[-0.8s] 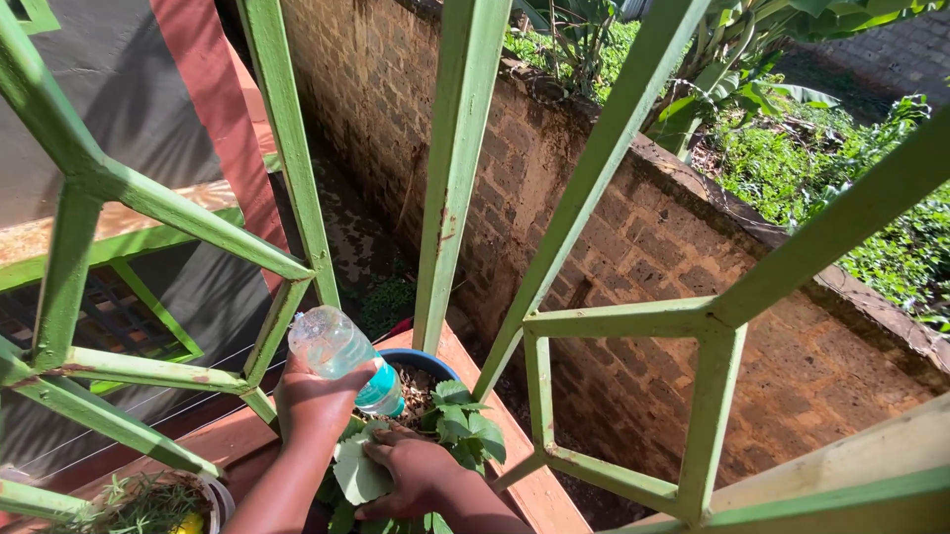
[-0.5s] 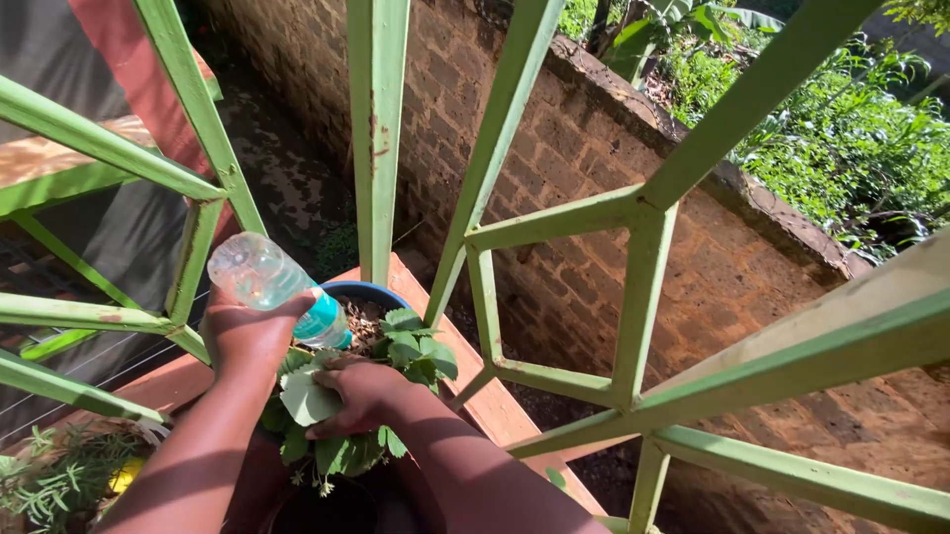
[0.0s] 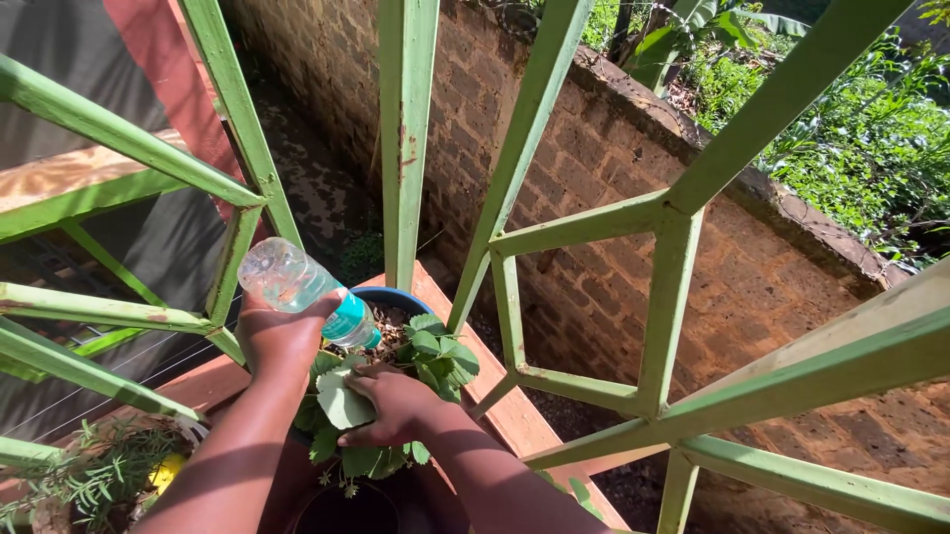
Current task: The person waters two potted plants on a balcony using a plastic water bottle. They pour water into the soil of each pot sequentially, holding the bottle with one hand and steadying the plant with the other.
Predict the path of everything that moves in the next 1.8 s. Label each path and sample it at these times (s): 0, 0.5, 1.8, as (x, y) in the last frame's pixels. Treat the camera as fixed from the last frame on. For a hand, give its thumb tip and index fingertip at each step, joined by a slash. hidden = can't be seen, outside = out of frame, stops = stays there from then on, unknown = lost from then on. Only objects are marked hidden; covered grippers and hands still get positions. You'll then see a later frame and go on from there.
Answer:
clear plastic water bottle with teal label: (307, 292) (281, 341) (291, 341)
left hand: (344, 289)/(273, 285) (264, 317)/(241, 355) (265, 318)/(275, 339)
right hand: (343, 445)/(345, 374) (372, 409)/(388, 337) (422, 359)/(439, 357)

